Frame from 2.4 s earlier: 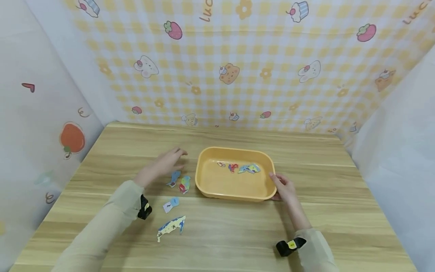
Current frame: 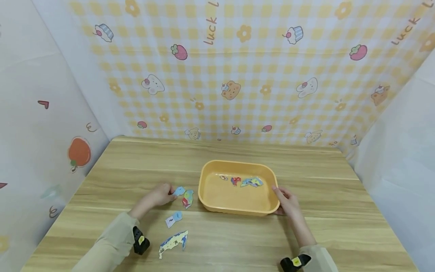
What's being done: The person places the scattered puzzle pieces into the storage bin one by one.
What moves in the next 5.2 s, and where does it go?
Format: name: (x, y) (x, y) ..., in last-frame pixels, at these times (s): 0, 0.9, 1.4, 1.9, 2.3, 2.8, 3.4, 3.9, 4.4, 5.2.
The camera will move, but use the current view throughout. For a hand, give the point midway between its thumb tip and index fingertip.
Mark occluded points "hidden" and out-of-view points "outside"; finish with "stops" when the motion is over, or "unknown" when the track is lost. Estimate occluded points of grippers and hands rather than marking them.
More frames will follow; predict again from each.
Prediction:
light blue elongated puzzle piece: (178, 193) (171, 186) (175, 179) (180, 173) (187, 168) (201, 167) (214, 169) (216, 172) (216, 176) (215, 182)
left hand: (170, 200) (165, 193) (168, 184) (173, 177) (181, 172) (195, 167) (209, 167) (213, 171) (213, 172) (212, 179)

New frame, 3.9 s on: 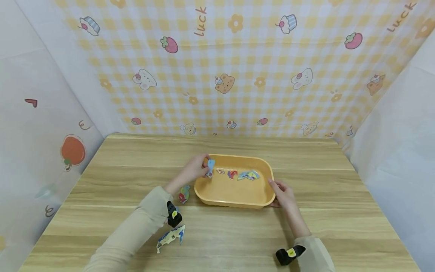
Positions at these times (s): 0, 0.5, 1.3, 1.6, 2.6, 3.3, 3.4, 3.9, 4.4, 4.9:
light blue elongated puzzle piece: (211, 168) (211, 172) (210, 177) (210, 180) stops
left hand: (208, 166) (209, 168) (207, 175) (208, 175) (189, 165) (181, 195) (181, 197) (182, 198) (177, 195) (175, 192)

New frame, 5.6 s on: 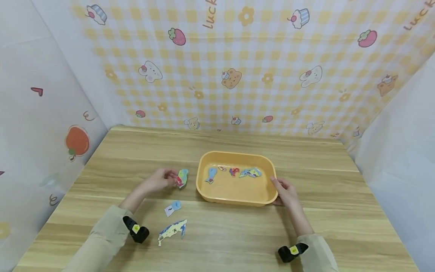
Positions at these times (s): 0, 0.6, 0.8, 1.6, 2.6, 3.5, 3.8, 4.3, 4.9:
green and red puzzle piece: (182, 178) (182, 170) (183, 168) (195, 161) (218, 171) (223, 178) stops
left hand: (174, 180) (175, 173) (175, 172) (187, 163) (212, 171) (217, 175) (218, 173) (212, 160) (187, 164)

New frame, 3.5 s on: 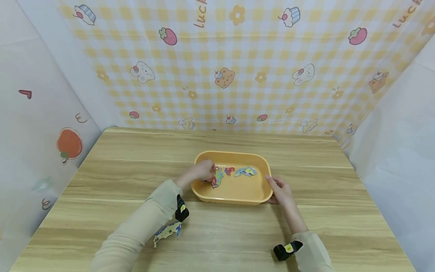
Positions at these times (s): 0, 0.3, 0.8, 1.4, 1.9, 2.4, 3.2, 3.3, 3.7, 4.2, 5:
lavender and blue puzzle piece: (168, 209) (168, 209) (168, 209) (168, 209) (168, 209) (167, 209) (168, 211) (168, 211) (166, 207) (169, 199) (198, 175)
left hand: (212, 175) (213, 173) (206, 160) (182, 165) (166, 196) (160, 216) (159, 216) (159, 215) (158, 213) (163, 202) (189, 180)

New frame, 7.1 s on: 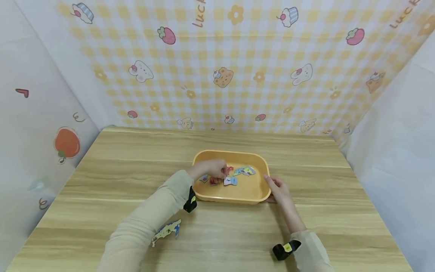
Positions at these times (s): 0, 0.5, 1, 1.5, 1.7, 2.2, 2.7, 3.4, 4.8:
large cream and blue puzzle piece: (167, 230) (167, 230) (167, 230) (167, 230) (167, 230) (167, 230) (170, 237) (173, 233) (217, 177)
left hand: (224, 179) (219, 170) (198, 171) (165, 210) (157, 229) (154, 244) (156, 244) (160, 238) (204, 184)

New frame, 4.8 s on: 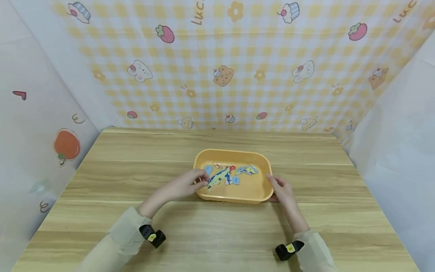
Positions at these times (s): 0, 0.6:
large cream and blue puzzle piece: (219, 178) (240, 176)
left hand: (206, 185) (228, 182)

